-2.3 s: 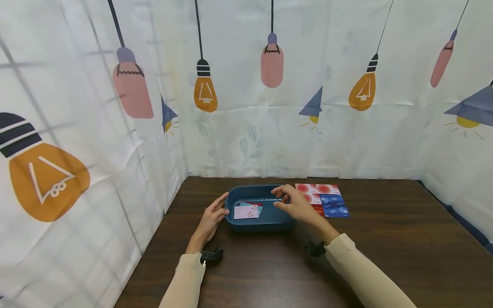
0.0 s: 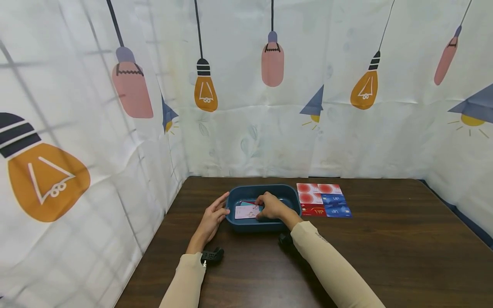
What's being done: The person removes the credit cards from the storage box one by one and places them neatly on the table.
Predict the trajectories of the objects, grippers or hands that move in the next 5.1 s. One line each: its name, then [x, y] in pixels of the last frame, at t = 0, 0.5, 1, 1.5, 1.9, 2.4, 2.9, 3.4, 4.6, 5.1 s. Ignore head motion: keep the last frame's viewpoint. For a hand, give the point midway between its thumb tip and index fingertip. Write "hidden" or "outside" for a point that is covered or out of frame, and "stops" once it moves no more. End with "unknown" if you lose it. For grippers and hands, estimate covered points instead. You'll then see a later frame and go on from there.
pale pink card: [246, 211] [248, 210] [248, 209] [247, 208] [248, 206] [248, 203] [248, 200] [253, 196] [282, 201] [291, 202]
right hand: [248, 214] [248, 213] [248, 212] [248, 211] [248, 207] [248, 203] [247, 197] [255, 194] [286, 199] [295, 201]

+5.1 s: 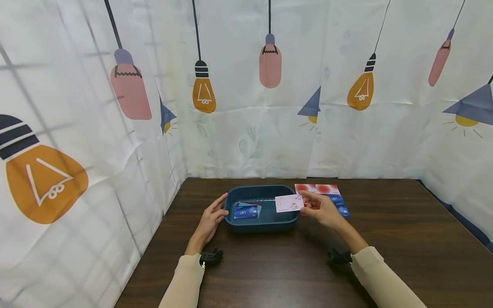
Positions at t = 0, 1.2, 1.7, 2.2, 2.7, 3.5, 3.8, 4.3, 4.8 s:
pale pink card: [289, 203] [307, 202] [313, 202] [315, 209] [315, 215] [314, 222] stops
right hand: [293, 202] [313, 202] [319, 202] [320, 209] [319, 214] [318, 223] stops

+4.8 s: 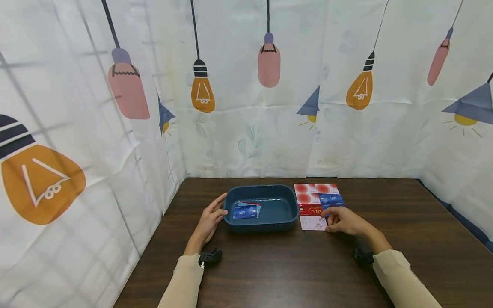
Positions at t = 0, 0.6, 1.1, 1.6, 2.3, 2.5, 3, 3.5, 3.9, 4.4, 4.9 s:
right hand: [317, 225] [318, 225] [318, 226] [318, 222] [313, 209] [306, 208] [275, 203] [247, 200] [242, 202] [244, 209] [245, 213]

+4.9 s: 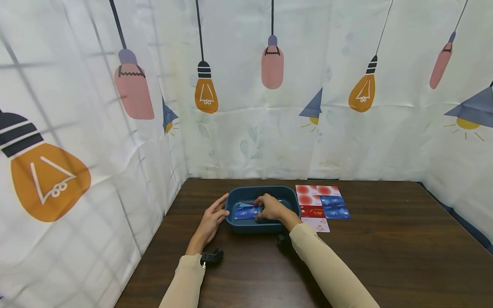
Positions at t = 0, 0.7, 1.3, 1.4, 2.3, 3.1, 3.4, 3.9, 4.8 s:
blue VIP card: [246, 213] [246, 213] [246, 214] [246, 214] [248, 210] [247, 207] [247, 205] [248, 201] [253, 198]
right hand: [247, 214] [247, 215] [248, 215] [248, 215] [248, 212] [247, 206] [247, 203] [248, 199] [254, 196]

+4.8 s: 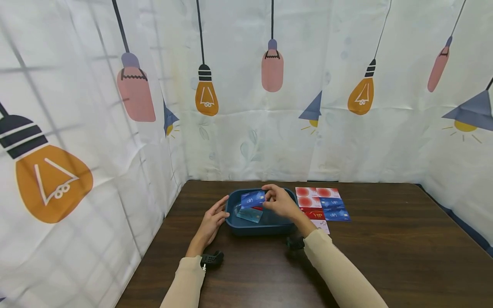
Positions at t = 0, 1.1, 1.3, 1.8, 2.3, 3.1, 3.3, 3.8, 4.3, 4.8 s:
blue VIP card: [253, 199] [270, 200] [274, 201] [285, 202] [296, 203] [319, 208] [324, 211] [332, 214] [339, 218] [342, 224]
right hand: [254, 198] [272, 199] [276, 200] [289, 201] [301, 201] [325, 209] [329, 211] [339, 214] [346, 217] [350, 222]

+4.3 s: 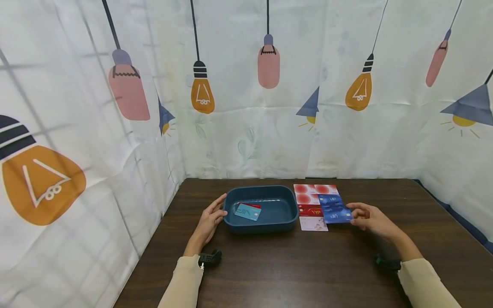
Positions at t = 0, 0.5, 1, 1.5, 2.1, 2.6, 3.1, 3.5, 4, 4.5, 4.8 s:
right hand: [344, 214] [348, 219] [348, 221] [347, 224] [347, 225] [346, 227] [345, 227] [345, 227] [345, 227] [345, 224] [342, 215]

